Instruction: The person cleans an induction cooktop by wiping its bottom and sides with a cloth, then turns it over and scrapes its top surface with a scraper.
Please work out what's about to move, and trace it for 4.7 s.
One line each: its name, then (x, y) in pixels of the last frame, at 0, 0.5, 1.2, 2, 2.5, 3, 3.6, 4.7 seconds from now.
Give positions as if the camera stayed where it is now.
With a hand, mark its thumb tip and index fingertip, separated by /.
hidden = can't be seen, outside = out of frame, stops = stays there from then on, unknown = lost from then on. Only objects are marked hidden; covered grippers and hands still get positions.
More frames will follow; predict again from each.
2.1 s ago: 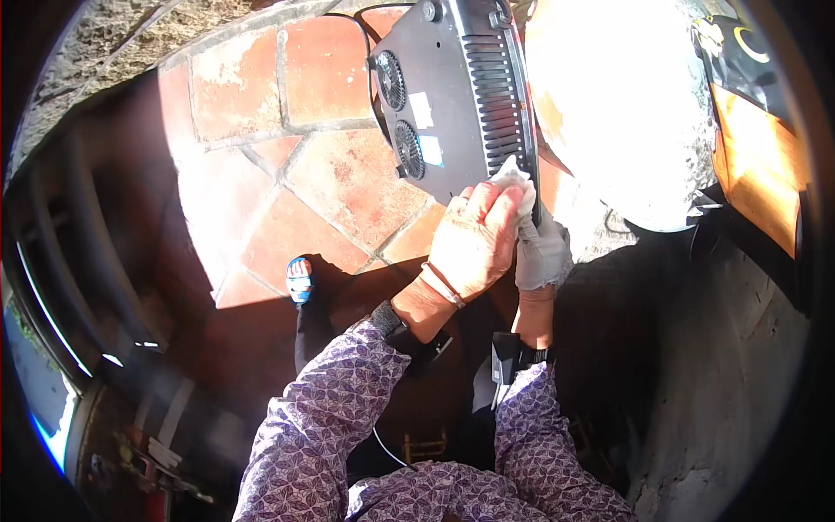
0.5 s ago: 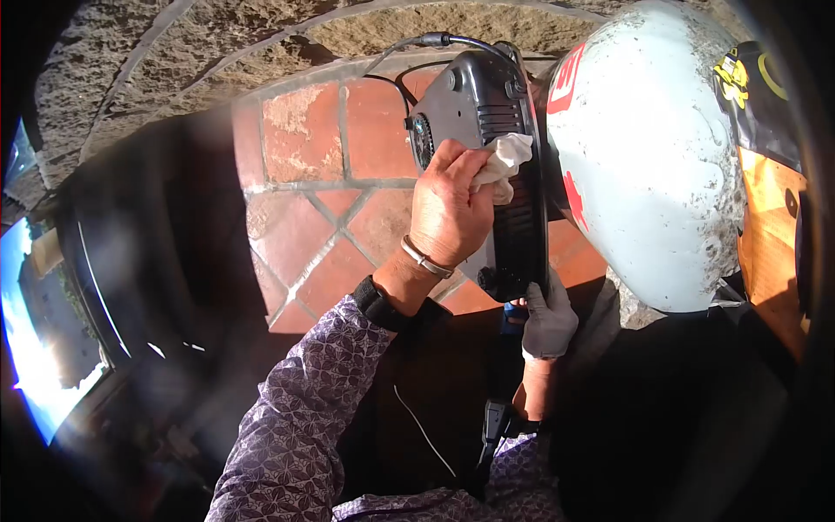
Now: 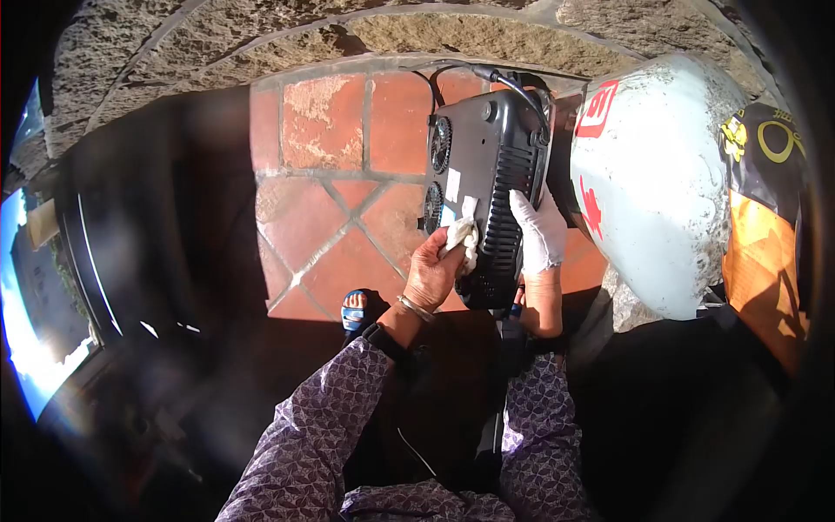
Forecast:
black induction cooktop: (488, 193) (419, 195) (399, 157) (381, 163) (389, 169) (395, 168) (409, 157) (417, 156)
crumpled white cloth: (461, 240) (383, 168) (395, 59) (380, 77) (404, 74) (423, 81) (425, 95) (367, 107)
left hand: (463, 243)/(468, 227) (381, 170)/(384, 158) (389, 72)/(392, 64) (383, 76)/(386, 65) (393, 88)/(403, 84) (411, 89)/(415, 90) (426, 93)/(429, 102) (373, 119)/(366, 105)
right hand: (509, 192)/(522, 168) (422, 174)/(448, 140) (388, 173)/(422, 134) (370, 191)/(414, 142) (374, 191)/(418, 147) (386, 185)/(417, 170) (396, 190)/(444, 184) (419, 184)/(450, 164)

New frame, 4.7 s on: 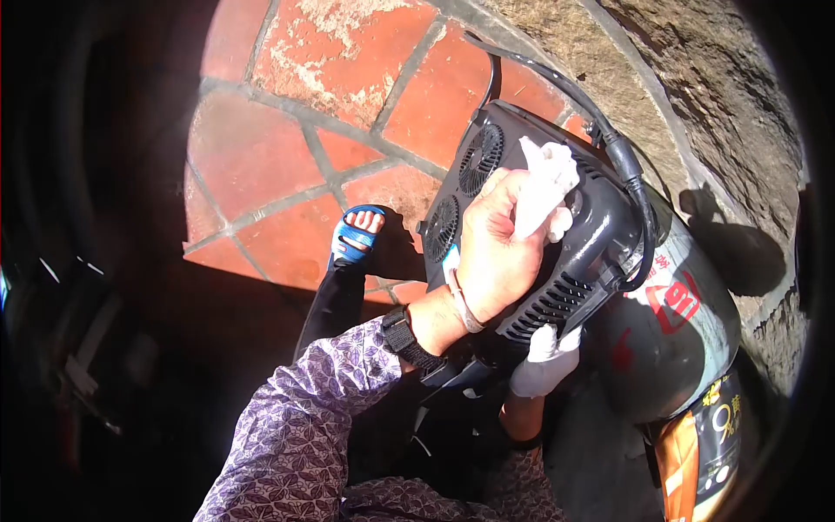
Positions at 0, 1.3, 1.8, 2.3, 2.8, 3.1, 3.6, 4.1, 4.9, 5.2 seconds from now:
black induction cooktop: (535, 248) (525, 239) (545, 239) (551, 248) (548, 243) stops
crumpled white cloth: (545, 183) (470, 239) (479, 145) (475, 134) (493, 123) (447, 164) (433, 149) (460, 140) (440, 216) (446, 208)
left hand: (546, 213)/(550, 184) (459, 258)/(470, 247) (470, 167)/(474, 156) (481, 155)/(483, 149) (478, 130)/(484, 126) (456, 189)/(464, 182) (479, 150)/(479, 144) (454, 141)/(454, 134) (439, 227)/(439, 223) (444, 221)/(444, 209)
right hand: (547, 318)/(568, 288) (557, 322)/(580, 293) (590, 334)/(610, 319) (596, 350)/(613, 337) (599, 345)/(612, 335) (592, 353)/(611, 340) (590, 348)/(617, 338) unknown

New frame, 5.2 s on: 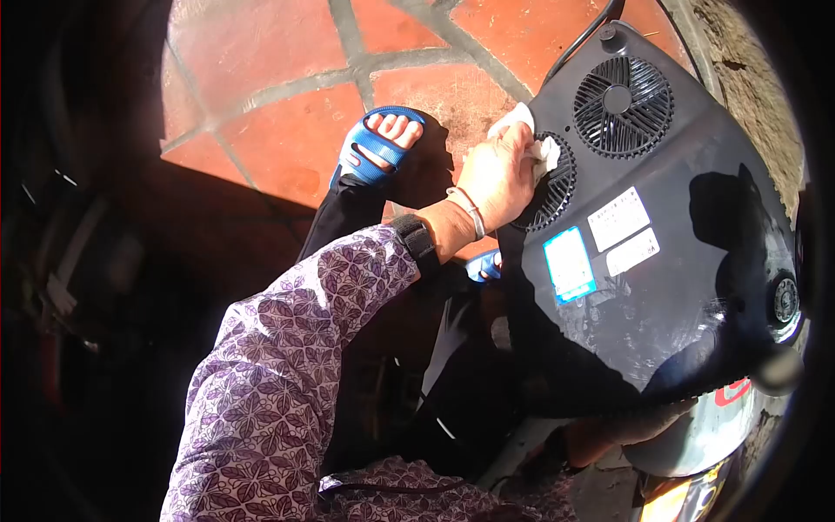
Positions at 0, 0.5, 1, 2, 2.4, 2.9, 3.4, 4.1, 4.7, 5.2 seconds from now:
crumpled white cloth: (532, 144) (532, 162) (514, 134) (513, 145) (518, 142) (482, 178) (513, 166) (560, 237) (567, 272) (530, 261)
left hand: (524, 161)/(530, 145) (519, 212)/(549, 200) (503, 150)/(511, 139) (515, 156)/(511, 146) (520, 146)/(518, 132) (480, 157)/(500, 142) (500, 164)/(499, 161) (547, 247)/(559, 237) (554, 285)/(561, 274) (512, 285)/(521, 274)
right hand: (680, 408)/(699, 386) (686, 401)/(700, 378) (692, 394)/(698, 367) (670, 395)/(708, 374) (692, 402)/(698, 375) (683, 379)/(706, 369) (664, 391)/(698, 373) (662, 383)/(690, 368) (668, 356)/(677, 331) (684, 372)/(695, 335)

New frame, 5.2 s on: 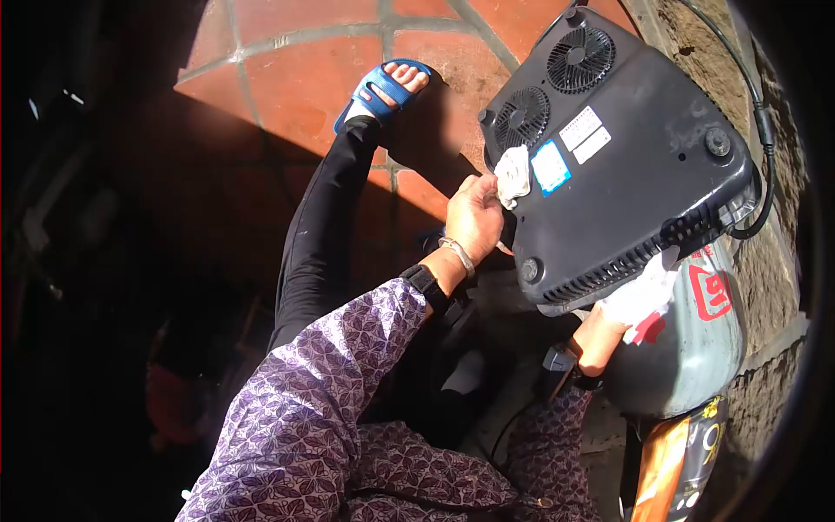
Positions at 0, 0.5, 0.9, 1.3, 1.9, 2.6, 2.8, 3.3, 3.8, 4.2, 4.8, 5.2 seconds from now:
black induction cooktop: (616, 164) (614, 160) (612, 161) (616, 158) (614, 162) (613, 163) (615, 164) (609, 161) (608, 163) (598, 165) (608, 162) (609, 167)
crumpled white cloth: (513, 175) (493, 170) (525, 125) (575, 70) (548, 98) (476, 105) (475, 125) (476, 118) (493, 157) (485, 74) (492, 129) (503, 126)
left hand: (497, 197)/(505, 185) (493, 196)/(497, 190) (510, 155)/(521, 147) (553, 99)/(567, 88) (543, 114)/(552, 110) (478, 125)/(478, 117) (489, 152)/(486, 135) (479, 131)/(474, 123) (494, 156)/(491, 150) (480, 82)/(479, 77) (491, 134)/(490, 128) (502, 126)/(503, 121)
right hand: (663, 273)/(666, 248) (667, 243)/(667, 229) (661, 262)/(669, 249) (660, 265)/(652, 253) (655, 273)/(651, 257) (680, 281)/(679, 257) (678, 276)/(677, 252) (675, 279)/(671, 250) (688, 273)/(685, 245) (686, 254)/(684, 232) (688, 272)/(682, 242) (686, 279)/(687, 255)

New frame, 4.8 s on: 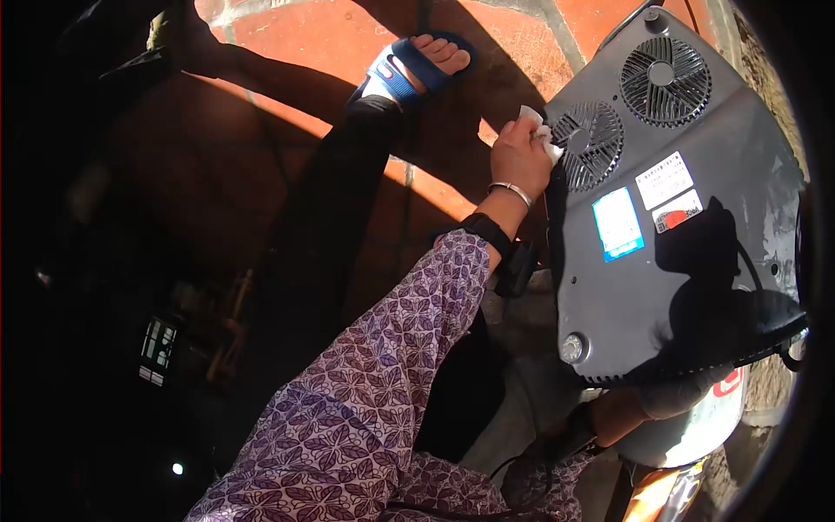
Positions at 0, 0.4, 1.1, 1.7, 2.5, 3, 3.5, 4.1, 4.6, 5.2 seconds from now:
black induction cooktop: (675, 209) (672, 212) (678, 210) (673, 206) (677, 207) (688, 220) (690, 238) (707, 251) (732, 289) (718, 257)
crumpled white cloth: (540, 133) (558, 135) (531, 140) (558, 183) (557, 76) (575, 149) (562, 243) (681, 313) (768, 171) (785, 156)
left hand: (537, 140)/(537, 132) (558, 136)/(558, 128) (531, 144)/(533, 133) (560, 188)/(556, 168) (552, 77)/(552, 71) (584, 173)/(582, 160) (576, 261)/(575, 253) (668, 345)/(681, 336) (765, 185)/(765, 175) (781, 186)/(780, 161)
right hand: (726, 366)/(728, 324) (721, 370)/(727, 338) (719, 379)/(729, 347) (726, 365)/(726, 323) (719, 375)/(734, 351) (712, 358)/(715, 324) (719, 351)/(719, 307) (717, 344)/(715, 311) (731, 349)/(730, 315) (712, 352)/(717, 317)

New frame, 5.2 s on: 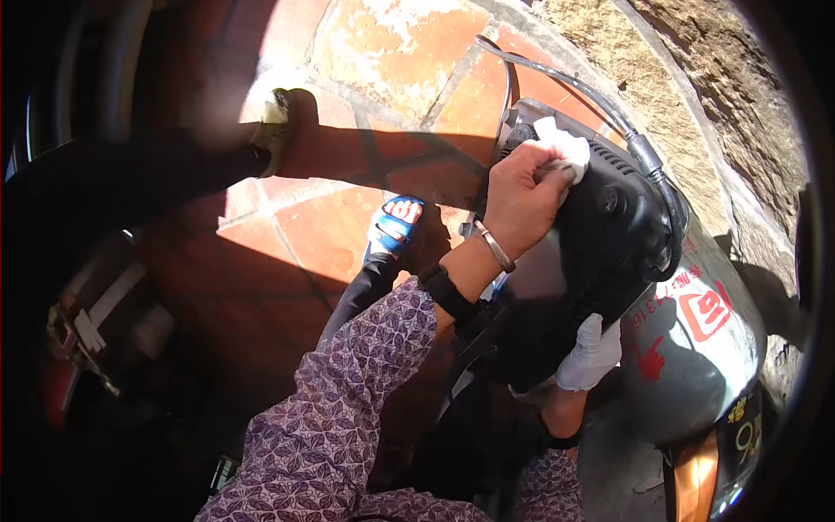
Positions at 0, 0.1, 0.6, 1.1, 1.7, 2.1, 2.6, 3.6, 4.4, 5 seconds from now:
black induction cooktop: (568, 248) (574, 238) (575, 236) (534, 281) (486, 350) (481, 353) (512, 333) (499, 320) (479, 286) (474, 295)
crumpled white cloth: (562, 149) (549, 117) (509, 96) (470, 157) (512, 251) (508, 286) (536, 314) (477, 257) (474, 250) (492, 247)
left hand: (567, 172)/(565, 155) (554, 136)/(549, 119) (510, 102)/(508, 100) (478, 142)/(478, 138) (510, 250)/(510, 245) (513, 290)/(508, 285) (534, 324)/(535, 316) (483, 259)/(480, 251) (478, 259)/(470, 261) (504, 226)/(506, 225)
right hand: (597, 306)/(614, 283) (596, 309)/(606, 284) (595, 324)/(599, 306) (551, 393)/(545, 357) (521, 315)/(550, 286) (516, 327)/(536, 306) (535, 353)/(560, 329) (509, 336)/(535, 315) (438, 327)/(474, 291) (483, 250)/(493, 231)

